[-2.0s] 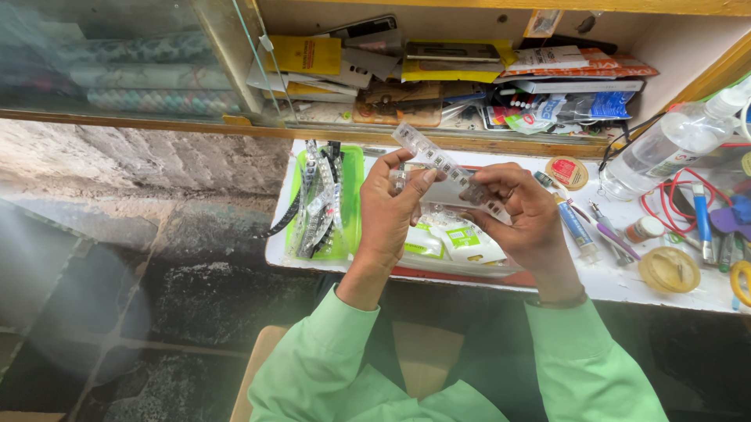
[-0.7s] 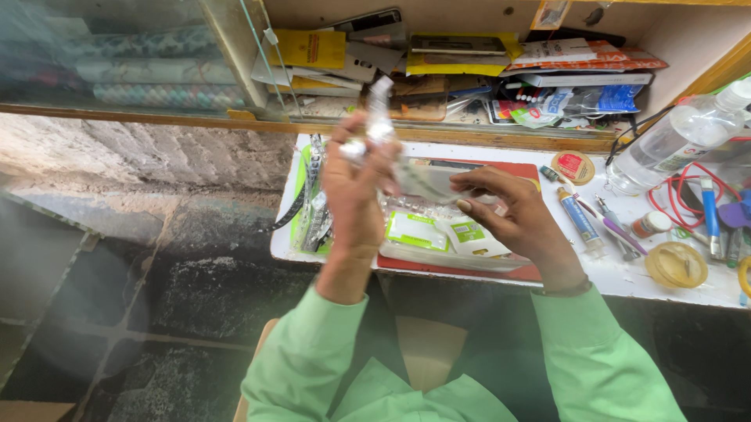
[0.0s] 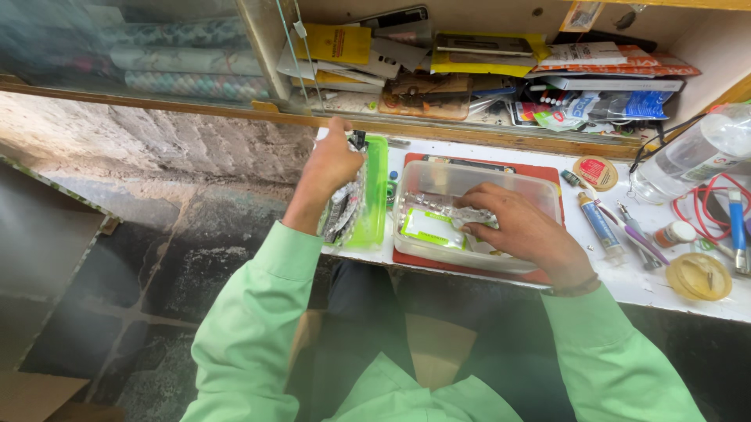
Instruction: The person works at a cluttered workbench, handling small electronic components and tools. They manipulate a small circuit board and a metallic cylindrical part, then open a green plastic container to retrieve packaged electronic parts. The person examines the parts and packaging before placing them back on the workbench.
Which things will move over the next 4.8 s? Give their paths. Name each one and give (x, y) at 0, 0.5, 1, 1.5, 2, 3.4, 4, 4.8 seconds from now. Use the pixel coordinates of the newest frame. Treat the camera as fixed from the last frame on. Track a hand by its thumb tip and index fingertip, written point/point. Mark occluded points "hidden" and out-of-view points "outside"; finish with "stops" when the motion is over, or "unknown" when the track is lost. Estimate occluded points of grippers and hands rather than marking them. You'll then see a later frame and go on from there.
narrow clear strip of small metal components: (444, 206) (443, 205) (465, 169) (469, 167) (477, 174) (448, 184) (346, 171) (353, 176)
green and white packet of electronic parts: (481, 244) (481, 244) (481, 244) (481, 244) (481, 244) (481, 244) (486, 223) (504, 194)
left hand: (360, 157)/(346, 129) (373, 158)/(360, 140) (434, 170)/(427, 147) (441, 168)/(448, 155) (442, 158)/(443, 171) (419, 147)/(422, 149) (332, 164)/(322, 163) (345, 162)/(342, 159)
right hand: (465, 230)/(458, 207) (475, 220)/(464, 204) (512, 185)/(508, 170) (514, 187)/(512, 169) (526, 179)/(514, 172) (474, 214)/(472, 199) (477, 237)/(463, 210) (504, 191)/(501, 163)

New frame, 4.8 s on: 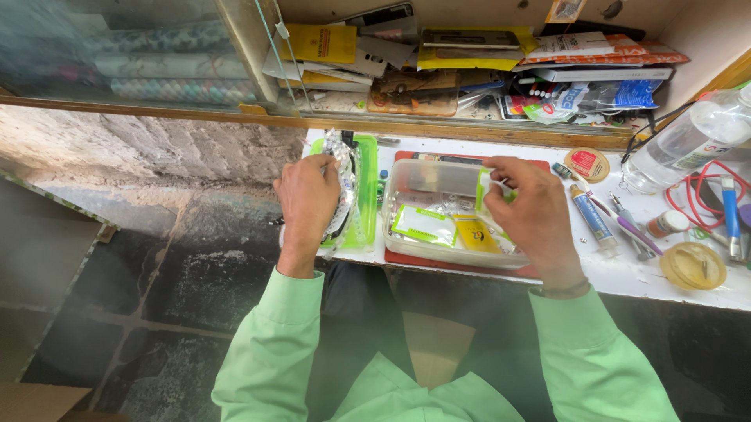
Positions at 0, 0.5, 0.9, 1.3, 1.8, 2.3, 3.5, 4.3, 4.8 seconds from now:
green and white packet of electronic parts: (489, 193) (489, 185) (485, 182) (483, 183) (481, 183) (478, 184) (473, 181) (482, 193) (466, 160)
left hand: (335, 165)/(333, 161) (337, 168)/(335, 160) (339, 161)/(335, 152) (447, 184)/(439, 163) (447, 179)/(449, 165) (447, 178)/(448, 164) (446, 179)/(449, 167) (460, 191)/(452, 153) (439, 168)/(429, 156)
right hand: (494, 189)/(489, 161) (513, 175)/(519, 146) (509, 179)/(520, 142) (507, 181)/(518, 142) (508, 178)/(516, 142) (510, 178)/(515, 143) (506, 175)/(501, 162) (502, 175)/(492, 161) (503, 180)/(506, 145)

